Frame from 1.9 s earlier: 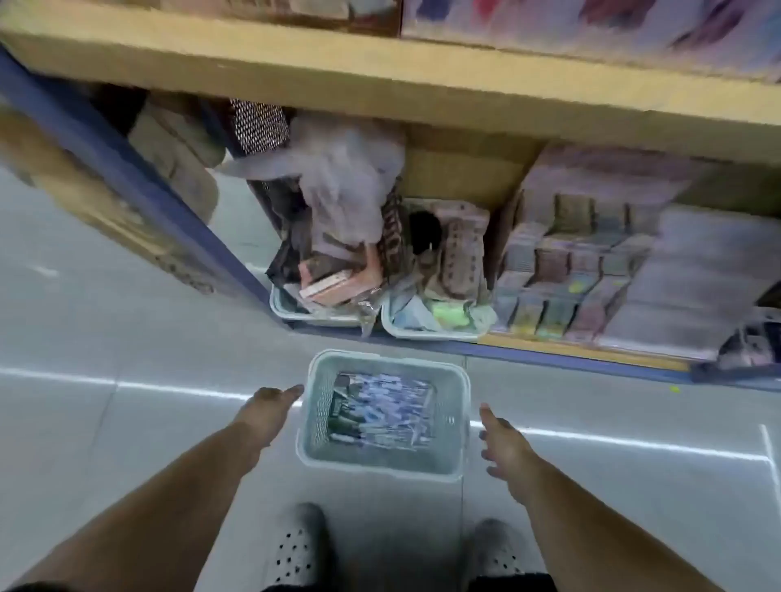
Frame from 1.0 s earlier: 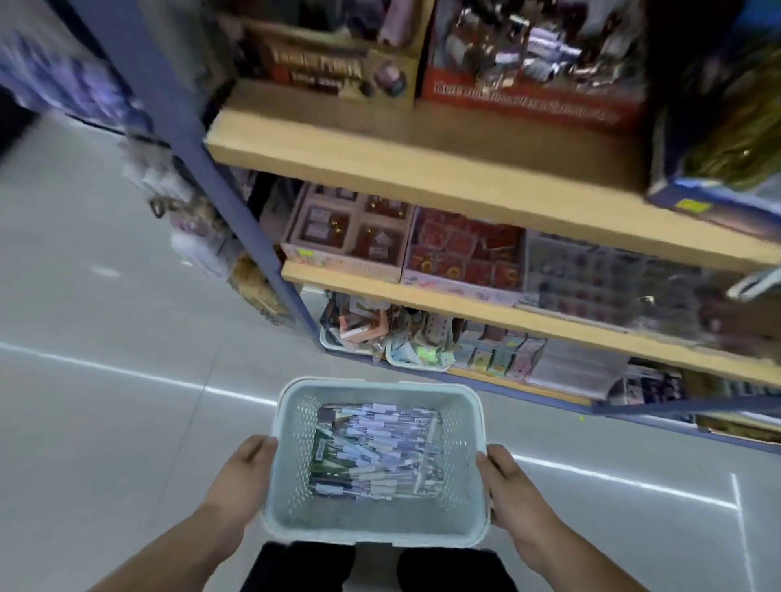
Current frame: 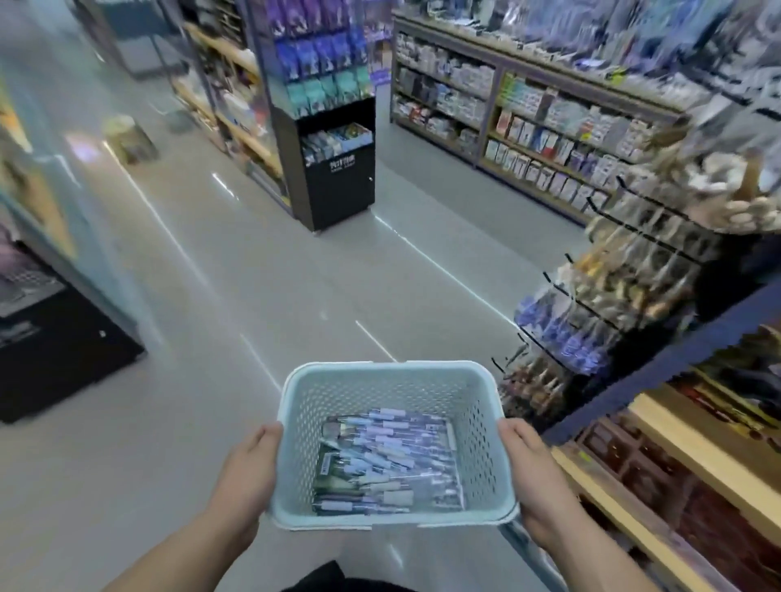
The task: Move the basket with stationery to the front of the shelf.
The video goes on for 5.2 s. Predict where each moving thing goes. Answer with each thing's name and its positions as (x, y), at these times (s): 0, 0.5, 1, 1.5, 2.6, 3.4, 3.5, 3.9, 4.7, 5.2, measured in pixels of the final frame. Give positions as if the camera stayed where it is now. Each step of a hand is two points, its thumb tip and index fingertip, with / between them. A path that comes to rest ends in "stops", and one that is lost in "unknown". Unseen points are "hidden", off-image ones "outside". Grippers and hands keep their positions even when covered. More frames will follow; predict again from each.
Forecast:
light blue plastic basket of pens: (392, 446) (285, 286) (252, 188) (193, 129) (122, 52) (91, 20) (91, 20) (86, 14) (136, 43) (177, 107)
left hand: (277, 428)/(296, 442) (193, 292)/(208, 300) (181, 194)/(191, 195) (130, 127)/(139, 136) (76, 46)/(84, 51) (50, 2)/(56, 8) (50, 3)/(56, 9) outside/(53, 2) (119, 27)/(116, 29) (168, 93)/(164, 95)
right hand: (495, 423)/(486, 443) (349, 245)/(345, 259) (298, 161)/(299, 172) (232, 107)/(234, 119) (152, 36)/(152, 43) (120, 14)/(122, 21) (119, 14)/(120, 20) (109, 9)/(110, 15) (152, 39)/(150, 44) (185, 104)/(184, 108)

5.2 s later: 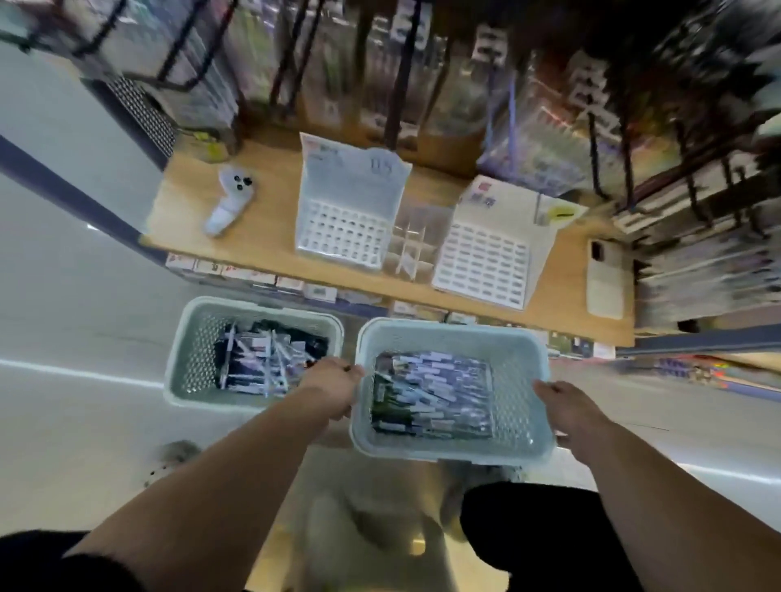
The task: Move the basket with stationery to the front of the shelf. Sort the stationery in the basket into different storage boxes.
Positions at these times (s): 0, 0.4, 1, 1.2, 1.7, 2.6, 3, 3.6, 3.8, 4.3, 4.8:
light blue plastic basket of pens: (451, 391) (430, 377) (416, 371) (419, 371) (411, 361) stops
bunch of pale blue and lilac pens: (266, 363) (266, 363) (266, 363) (266, 363) (266, 363) (252, 372) (256, 379) (257, 383) (263, 388) (265, 388) (285, 346)
left hand: (357, 364)/(357, 388) (364, 353)/(354, 366) (272, 356)/(274, 367) (213, 335)/(198, 327) (190, 335)/(180, 318) (183, 353)/(188, 343) (184, 352)/(187, 342) (185, 352)/(190, 345) (185, 352)/(191, 347) (183, 350)/(189, 354) (201, 341)/(196, 337)
right hand: (531, 379)/(532, 395) (498, 374)/(493, 387) (484, 379)/(480, 390) (469, 371)/(478, 394) (260, 352)/(271, 344) (252, 389)/(265, 366) (253, 391)/(263, 381) (243, 394)/(258, 370) (248, 397)/(263, 369) (254, 399)/(263, 367) (275, 363)/(275, 351)

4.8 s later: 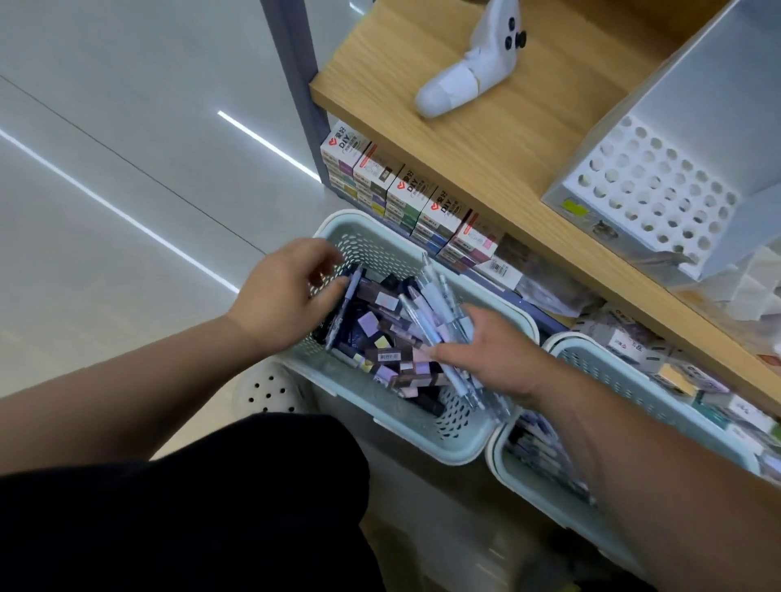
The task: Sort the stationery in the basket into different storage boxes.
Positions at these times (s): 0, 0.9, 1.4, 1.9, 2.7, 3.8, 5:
bunch of pale blue and lilac pens: (451, 336) (538, 400) (536, 406) (545, 417) (596, 452) (626, 443) (626, 443)
lilac pen: (344, 305) (364, 283) (375, 354) (371, 356) (403, 347) (604, 426) hidden
left hand: (338, 277)/(331, 268) (341, 307)/(358, 284) (346, 347)/(350, 360) (362, 362)/(345, 354) (371, 349)/(353, 345) (590, 448)/(589, 458) (522, 402)/(493, 370)
right hand: (426, 355)/(429, 335) (512, 409)/(518, 366) (510, 410)/(511, 378) (514, 417)/(521, 397) (575, 453)/(595, 395) (666, 438)/(638, 424) (524, 421)/(537, 383)

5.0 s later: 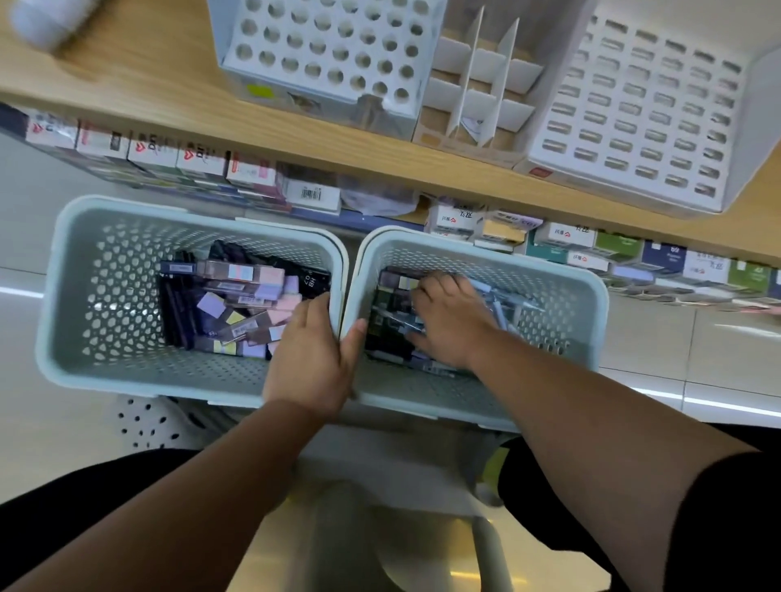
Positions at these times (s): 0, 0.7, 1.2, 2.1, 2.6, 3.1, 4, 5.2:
small bunch of green and purple pencil lead cases: (390, 305) (390, 305) (390, 305) (390, 319) (387, 319) (380, 325) (394, 320) (254, 299)
left hand: (358, 319)/(335, 299) (359, 319)/(335, 302) (359, 318)/(334, 301) (360, 318)/(333, 297) (359, 320)/(333, 299) (360, 320)/(333, 299) (360, 320)/(334, 305) (272, 299)/(282, 303)
right hand: (403, 332)/(411, 290) (413, 327)/(422, 266) (404, 312)/(415, 272) (389, 311)/(404, 301) (391, 331)/(391, 315) (382, 340)/(379, 311) (382, 318)/(382, 305) (347, 247)/(343, 278)

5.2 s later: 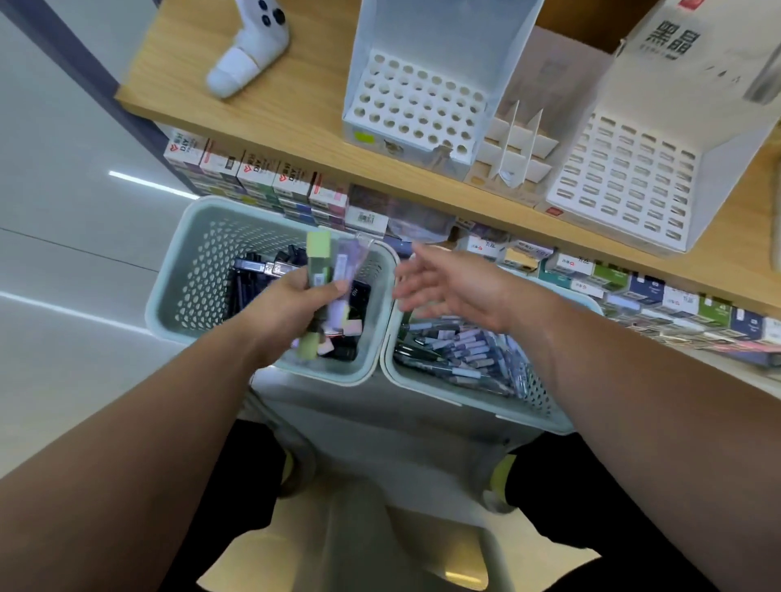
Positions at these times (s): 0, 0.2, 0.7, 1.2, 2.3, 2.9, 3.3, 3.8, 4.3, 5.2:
small bunch of green and purple pencil lead cases: (327, 287) (304, 296) (335, 295) (324, 286) stops
left hand: (346, 286)/(350, 292) (313, 308)/(309, 309) (357, 286)/(347, 285) (400, 309)/(377, 300) stops
right hand: (409, 251)/(398, 278) (443, 323)/(444, 334) (458, 330)/(444, 330) (435, 336)/(428, 338) (436, 336)/(427, 339) (428, 340)/(427, 346) (429, 336)/(424, 342) (434, 338)/(422, 341) (430, 346)/(423, 348) (414, 358)/(399, 348)

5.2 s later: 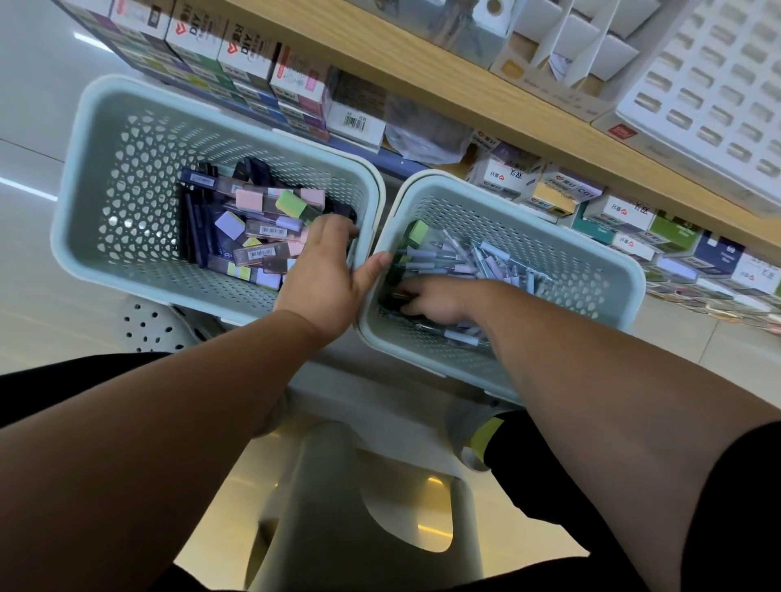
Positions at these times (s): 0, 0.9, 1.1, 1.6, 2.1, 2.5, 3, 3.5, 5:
bunch of green, purple and dark pencil lead cases: (400, 299) (418, 297) (424, 303) (433, 296) (463, 262) (495, 252) (484, 221) (274, 239) (275, 215)
left hand: (382, 251)/(353, 234) (384, 251)/(350, 231) (385, 252)/(352, 233) (387, 250)/(352, 233) (383, 250)/(352, 232) (387, 249)/(359, 235) (470, 231)/(476, 227) (309, 259)/(326, 235) (376, 242)/(377, 222)
right hand: (402, 308)/(388, 293) (423, 333)/(405, 290) (429, 336)/(411, 303) (434, 324)/(419, 292) (437, 270)/(437, 252) (455, 258)/(464, 231) (467, 161)/(466, 167) (218, 125)/(242, 190) (395, 259)/(389, 258)

